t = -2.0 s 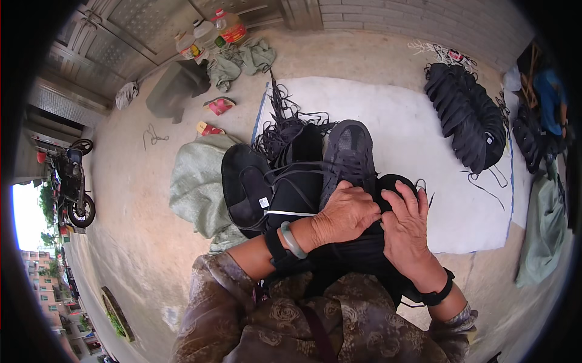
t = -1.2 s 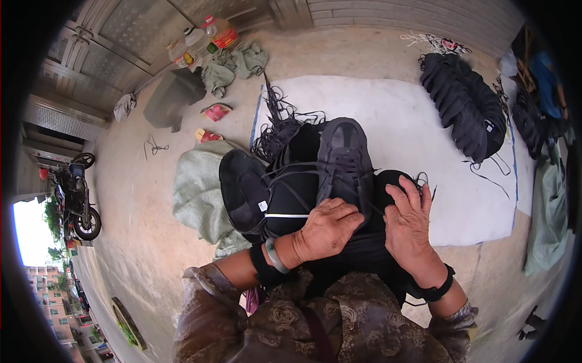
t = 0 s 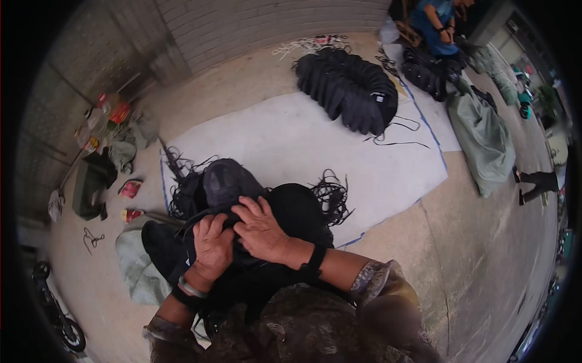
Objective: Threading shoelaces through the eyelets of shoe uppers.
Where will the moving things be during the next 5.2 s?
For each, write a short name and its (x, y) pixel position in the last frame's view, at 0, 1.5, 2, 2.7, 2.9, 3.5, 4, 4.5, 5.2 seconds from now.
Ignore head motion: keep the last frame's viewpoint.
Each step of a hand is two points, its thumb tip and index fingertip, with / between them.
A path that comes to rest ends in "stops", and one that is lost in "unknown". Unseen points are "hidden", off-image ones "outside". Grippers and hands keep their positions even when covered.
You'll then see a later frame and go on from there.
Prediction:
dark grey shoe upper: (232, 198) (225, 211) (223, 215) (235, 208) (222, 214) (223, 218) (224, 214) stops
black shoelace: (227, 211) (229, 211) (229, 216) (232, 214) (212, 223) (225, 226) (249, 210) (230, 215) (233, 215)
left hand: (230, 239)/(232, 231) (228, 229)/(228, 221) (215, 216)/(211, 206) (225, 214)/(221, 207) (202, 225)/(199, 217) (145, 216)/(149, 215) (206, 209)/(219, 211) (219, 223)/(212, 209) (229, 227)/(218, 213)
right hand: (244, 239)/(240, 229) (242, 223)/(234, 212) (263, 216)/(260, 210) (243, 224)/(255, 216) (220, 233)/(227, 222) (290, 215)/(298, 213) (413, 204)/(418, 207) (272, 212)/(272, 203) (249, 235)/(250, 208)

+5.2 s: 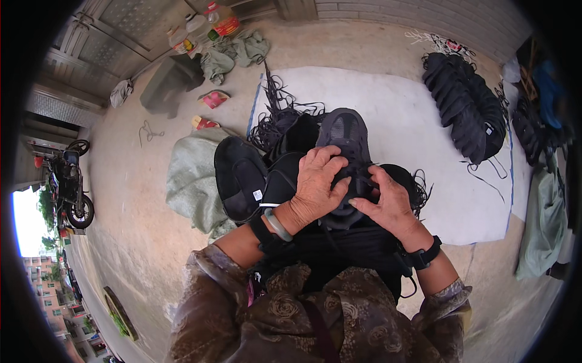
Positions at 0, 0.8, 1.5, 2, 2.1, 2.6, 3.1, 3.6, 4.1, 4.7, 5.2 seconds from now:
black shoelace: (353, 171) (359, 164) (355, 164) (333, 169) (333, 168) (345, 160) (348, 160) (343, 161) (342, 171) (348, 164) (359, 166)
left hand: (342, 180)/(341, 160) (349, 167)/(351, 159) (322, 180)/(324, 174) (182, 208)/(179, 207) (199, 204)/(194, 202) (319, 173)/(320, 160) (333, 182)/(338, 161) (331, 172)/(333, 158) (279, 215)/(290, 204) (300, 240)/(313, 222) (314, 179)/(316, 178)
right hand: (357, 198)/(371, 173) (367, 179)/(368, 157) (369, 184)/(369, 160) (362, 188)/(367, 168) (361, 185)/(372, 171) (373, 158)/(372, 155) (364, 163)/(364, 166) (356, 166)/(371, 173) (354, 162)/(363, 166) (312, 190)/(311, 196) (546, 114)/(539, 96)

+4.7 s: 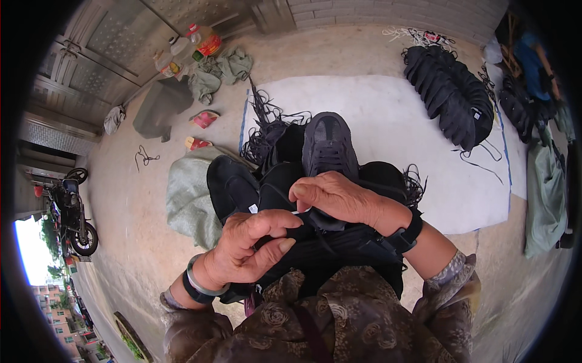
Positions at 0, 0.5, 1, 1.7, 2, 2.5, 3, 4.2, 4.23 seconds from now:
black shoelace: (327, 166) (339, 166) (348, 166) (331, 163) stops
left hand: (289, 243)/(297, 223) (301, 185)/(303, 184) (325, 194)/(325, 183) (317, 189)/(322, 175) (319, 184)/(324, 173) (319, 181)/(323, 167) (322, 180)/(325, 164) (319, 178)/(318, 168) (313, 177)/(312, 168)
right hand: (296, 195)/(298, 201) (523, 82)/(512, 66) unknown

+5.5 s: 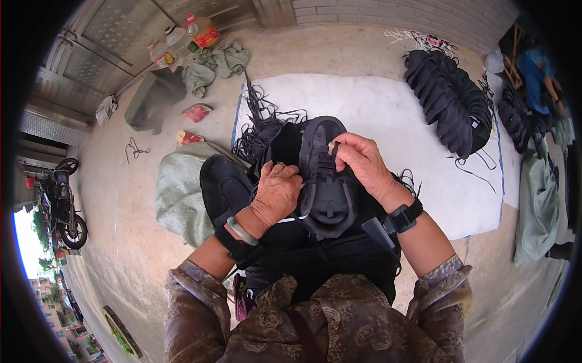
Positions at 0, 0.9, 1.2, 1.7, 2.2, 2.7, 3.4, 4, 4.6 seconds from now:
left hand: (298, 188)/(299, 183) (207, 192)/(207, 187) (187, 196)/(187, 194) (174, 201)/(173, 199) (173, 202)/(174, 195) (316, 175)/(320, 164) (306, 175)/(312, 169) (307, 184)/(317, 170) (282, 197)/(284, 184)
right hand: (336, 147)/(330, 152) (348, 172)/(346, 166) (363, 194)/(366, 185) (416, 209)/(416, 198) (426, 211)/(427, 207) (339, 175)/(337, 169) (343, 182)/(345, 180) (347, 177)/(345, 176) (402, 206)/(403, 199)

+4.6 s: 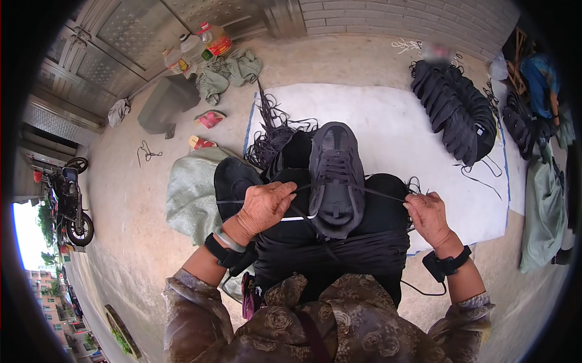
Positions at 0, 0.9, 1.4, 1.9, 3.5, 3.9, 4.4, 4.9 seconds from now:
black shoelace: (336, 178) (339, 181) (373, 189) (349, 178) (333, 174) (334, 174) (338, 172) (337, 179)
left hand: (292, 198)/(294, 185) (175, 199)/(176, 199) unknown
right hand: (407, 207)/(407, 201) (466, 229)/(470, 223) (509, 247)/(509, 242) (472, 200)/(464, 213) (353, 184)/(358, 183) (355, 185)/(362, 185) (355, 195)/(368, 188) (350, 192)/(353, 187)

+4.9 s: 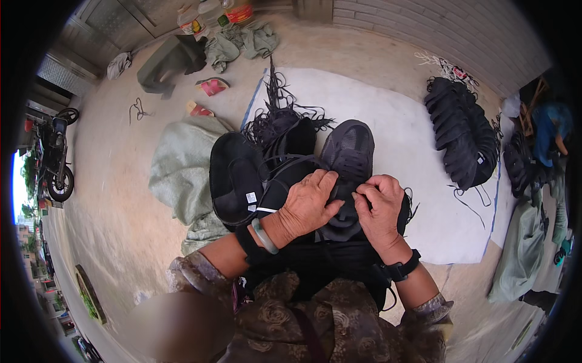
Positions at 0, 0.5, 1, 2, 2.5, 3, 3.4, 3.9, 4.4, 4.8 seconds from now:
black shoelace: (346, 180) (337, 181) (354, 185) (360, 191) (359, 192) (339, 182) stops
left hand: (338, 199)/(332, 175) (331, 194)/(331, 178) (335, 195)/(332, 179) (354, 195)/(354, 188) (346, 198)/(347, 193) (201, 219)/(201, 216) (305, 164)/(306, 157) (310, 166)/(312, 160) (312, 158)/(322, 165) (300, 154)/(310, 158)
right hand: (357, 196)/(362, 192) (344, 190)/(346, 184) (427, 251)/(429, 248) (364, 200)/(362, 186) (360, 200)/(363, 186) (360, 204)/(368, 186) (377, 186)/(380, 180) (383, 185)/(379, 188) (378, 174)/(376, 182) (374, 194)/(375, 199)

